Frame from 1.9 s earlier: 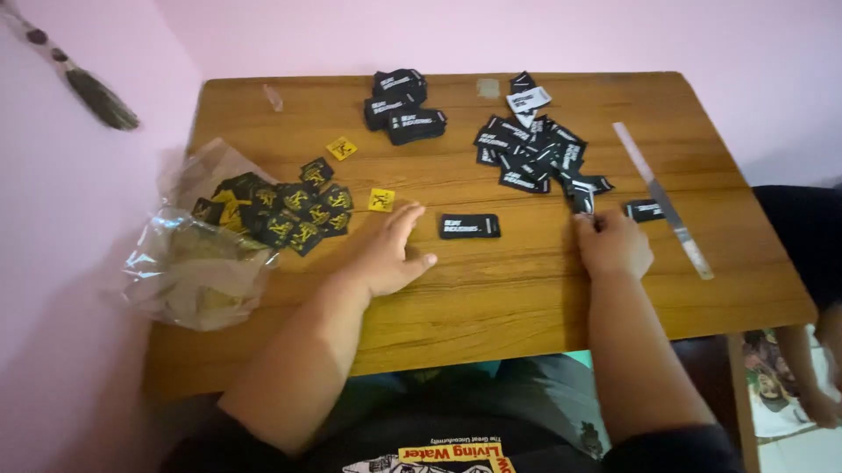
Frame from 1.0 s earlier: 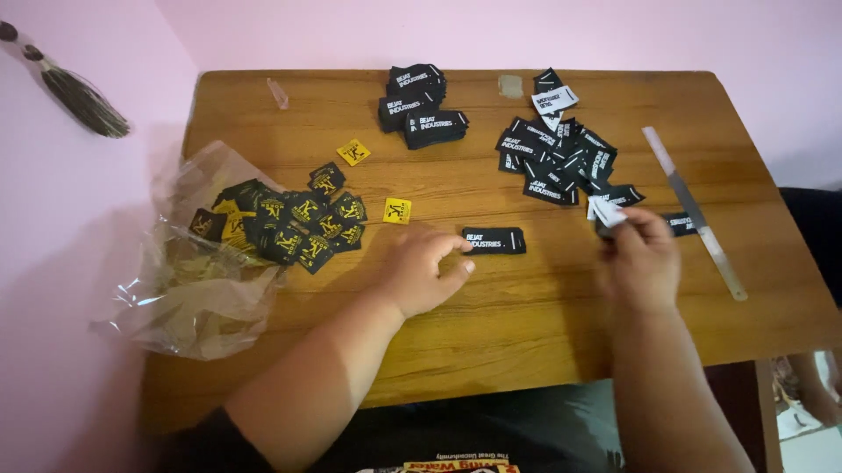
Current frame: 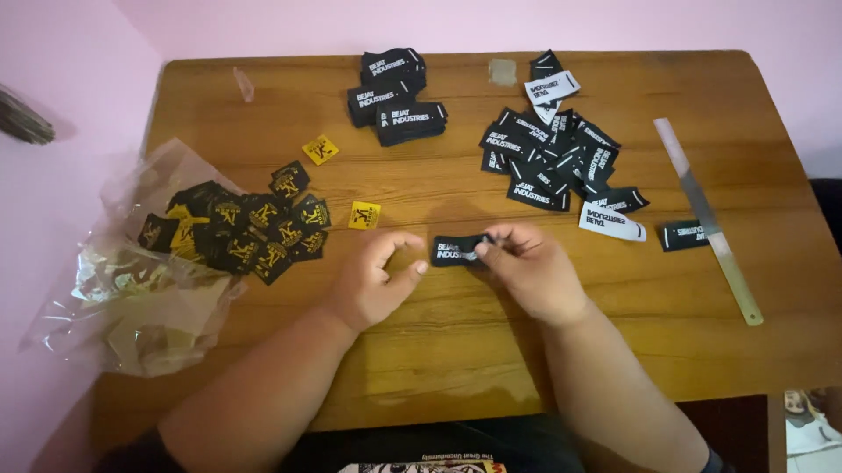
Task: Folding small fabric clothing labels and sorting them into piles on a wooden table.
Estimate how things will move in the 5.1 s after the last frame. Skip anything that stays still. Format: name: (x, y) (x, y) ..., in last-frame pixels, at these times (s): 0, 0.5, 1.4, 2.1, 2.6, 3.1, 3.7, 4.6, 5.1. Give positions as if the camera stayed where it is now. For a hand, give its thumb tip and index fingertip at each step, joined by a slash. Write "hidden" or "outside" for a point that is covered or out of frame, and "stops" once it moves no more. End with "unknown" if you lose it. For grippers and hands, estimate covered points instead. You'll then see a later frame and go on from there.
black fabric label with white lettering: (460, 250) (450, 252) (460, 244) (459, 254) (434, 270) (437, 269) (437, 267) (429, 258) (436, 266)
black fabric label with white back: (612, 223) (612, 223) (612, 223) (612, 223) (612, 223) (612, 223) (612, 223) (612, 223) (593, 218)
left hand: (424, 265)/(424, 241) (420, 262)/(416, 238) (432, 293)/(434, 259) (431, 296)/(436, 261) (430, 283)/(434, 255) (432, 287)/(437, 260) (423, 283)/(432, 253) (426, 313)/(430, 262) (425, 315)/(429, 246)
right hand: (473, 247)/(473, 239) (481, 250)/(482, 252) (477, 250)/(488, 216) (461, 274)/(457, 225) (443, 286)/(432, 252) (455, 274)/(447, 239) (457, 287)/(450, 252) (424, 319)/(444, 250) (566, 240)/(586, 220)

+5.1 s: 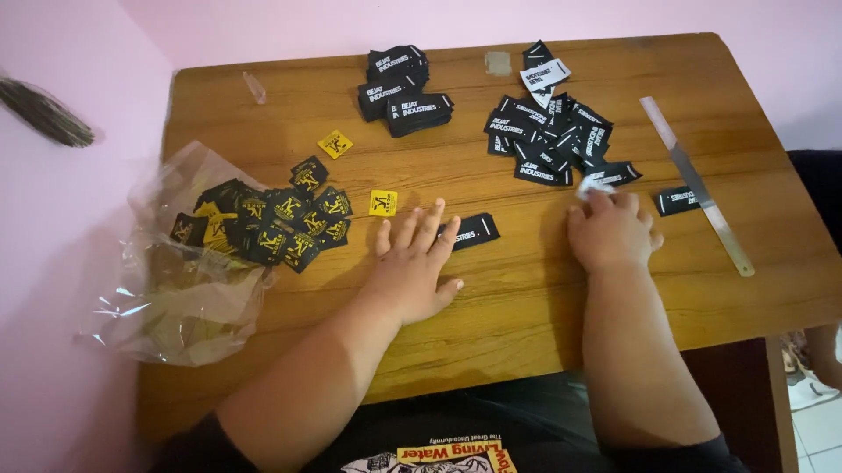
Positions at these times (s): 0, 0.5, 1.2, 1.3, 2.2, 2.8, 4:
black fabric label with white back: (596, 189) (468, 257) (475, 243) (475, 237) (459, 235) (466, 231) hidden
black fabric label with white lettering: (542, 172) (542, 172) (542, 172) (542, 172) (542, 172) (542, 172) (461, 225)
left hand: (457, 283)/(453, 220) (466, 278)/(474, 230) (452, 242)/(453, 267) (451, 248)/(451, 259) (457, 265)/(454, 241) (451, 254)/(451, 222) (449, 244)/(443, 211)
right hand: (573, 210)/(589, 192) (483, 252)/(470, 246) (477, 251)/(478, 225) (484, 239)/(491, 209) (480, 221)/(485, 220) (502, 213)/(499, 201) (492, 226)/(484, 215)

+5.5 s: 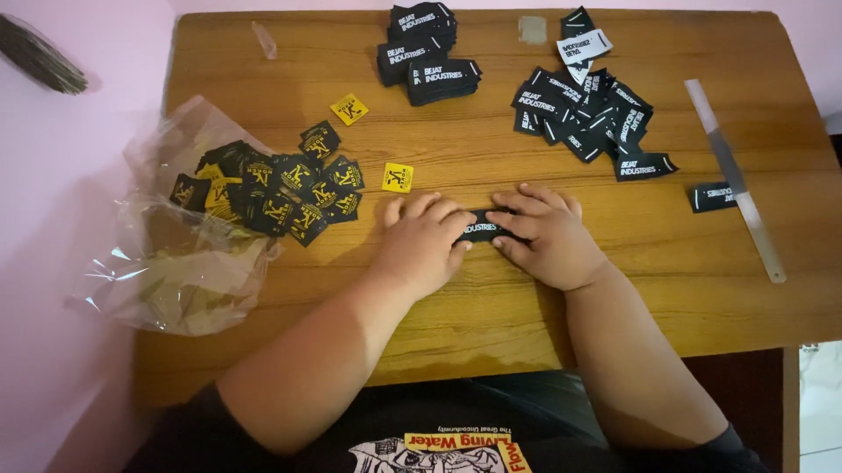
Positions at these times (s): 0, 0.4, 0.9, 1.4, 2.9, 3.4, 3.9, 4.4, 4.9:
black fabric label with white lettering: (645, 166) (631, 166) (607, 169) (533, 203) hidden (500, 211) (496, 220) (488, 221) (498, 207)
black fabric label with white lettering: (713, 196) (713, 196) (713, 196) (713, 196) (713, 196) (713, 196) (615, 195) (632, 168) (499, 229)
left hand: (467, 245)/(469, 221) (467, 245)/(472, 211) (468, 255)/(471, 226) (483, 254)/(467, 187) (501, 280)/(490, 206) (492, 286)/(488, 215) (481, 267)/(483, 210) (468, 247)/(462, 207) (489, 244)/(479, 229)
right hand: (498, 241)/(488, 217) (617, 171)/(638, 148) (611, 180)/(618, 184) (522, 248)/(515, 232) (484, 274)/(487, 206) (620, 170)/(652, 143) (647, 165)/(652, 156) (650, 160)/(659, 158) (509, 229)/(518, 214)

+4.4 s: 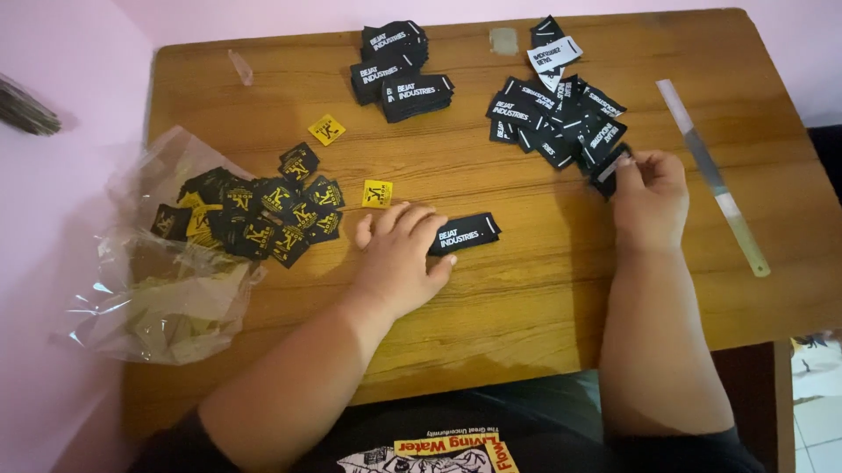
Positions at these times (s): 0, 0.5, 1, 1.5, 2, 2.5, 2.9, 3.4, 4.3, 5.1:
black fabric label with white lettering: (610, 171) (478, 240) (488, 281) (475, 247) (473, 229) (464, 233) (465, 232) (464, 233) (467, 235) hidden
black fabric label with white lettering: hidden (608, 136) (608, 136) (608, 136) (608, 136) (608, 136) (608, 136) (608, 136) (603, 149) (465, 238)
left hand: (450, 259)/(443, 220) (468, 256)/(459, 241) (477, 279)/(469, 247) (452, 252)/(447, 226) (448, 247)/(455, 235) (447, 252)/(445, 242) (453, 254)/(455, 242) (459, 274)/(454, 226) (455, 287)/(462, 226) (463, 258)/(466, 228)
right hand: (627, 162)/(636, 160) (490, 239)/(497, 224) (471, 270)/(476, 207) (494, 248)/(493, 241) (493, 225)/(500, 200) (484, 227)/(484, 212) (470, 251)/(462, 222) (456, 290)/(465, 210) (608, 156)/(616, 146) (493, 230)/(493, 219)

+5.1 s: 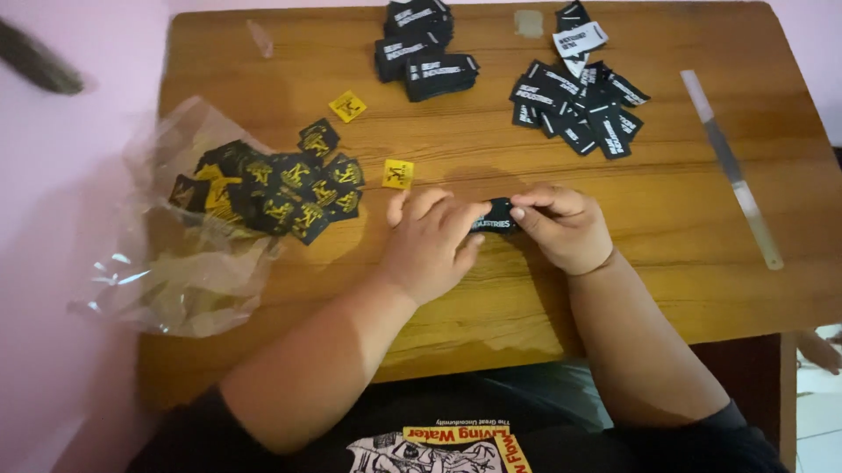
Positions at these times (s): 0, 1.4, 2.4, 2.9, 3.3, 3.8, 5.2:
black fabric label with white lettering: (609, 131) (609, 131) (609, 139) (612, 139) (655, 130) (488, 245) (476, 217)
left hand: (482, 241)/(486, 210) (483, 268)/(469, 207) (477, 248)/(473, 184) (475, 249)/(477, 193) (475, 249)/(473, 192) (502, 259)/(500, 211) (460, 219)/(456, 217)
right hand: (513, 213)/(514, 201) (481, 260)/(474, 197) (617, 157)/(621, 154) (620, 150)/(620, 157) (658, 141)/(662, 139) (503, 248)/(502, 245) (493, 208)/(495, 201)

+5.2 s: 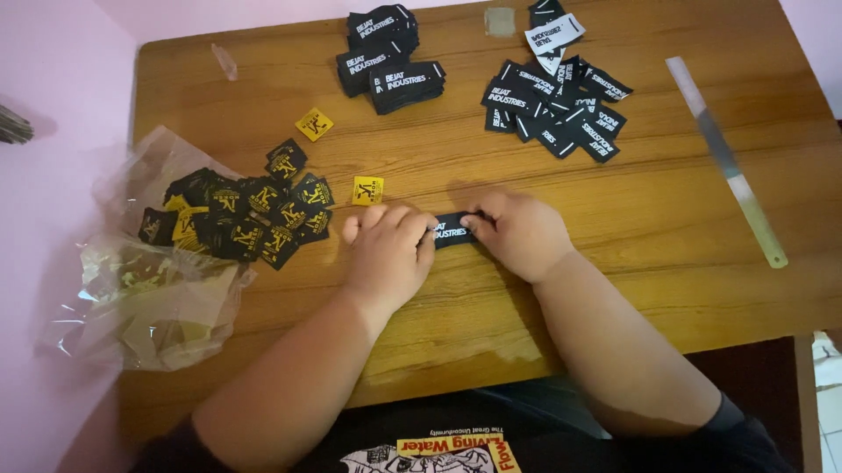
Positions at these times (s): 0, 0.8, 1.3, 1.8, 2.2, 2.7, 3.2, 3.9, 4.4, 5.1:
black fabric label with white lettering: (595, 143) (595, 143) (595, 143) (593, 156) (439, 275) (469, 307) (457, 288) (467, 263) (469, 263) (484, 265)
left hand: (432, 236)/(429, 232) (449, 270)/(438, 213) (449, 277)/(438, 206) (451, 274)/(452, 227) (444, 265)/(445, 257) (463, 277)/(426, 289) (426, 245)/(422, 230) (435, 234)/(423, 230) (441, 242)/(426, 225) (464, 260)/(460, 229)
right hand: (468, 220)/(471, 212) (446, 254)/(434, 208) (549, 169)/(558, 147) (597, 158)/(601, 159) (431, 291)/(445, 289) (455, 275)/(460, 267) (468, 264)/(477, 270) (487, 240)/(494, 243) (490, 231)/(500, 229) (474, 267)/(476, 215)

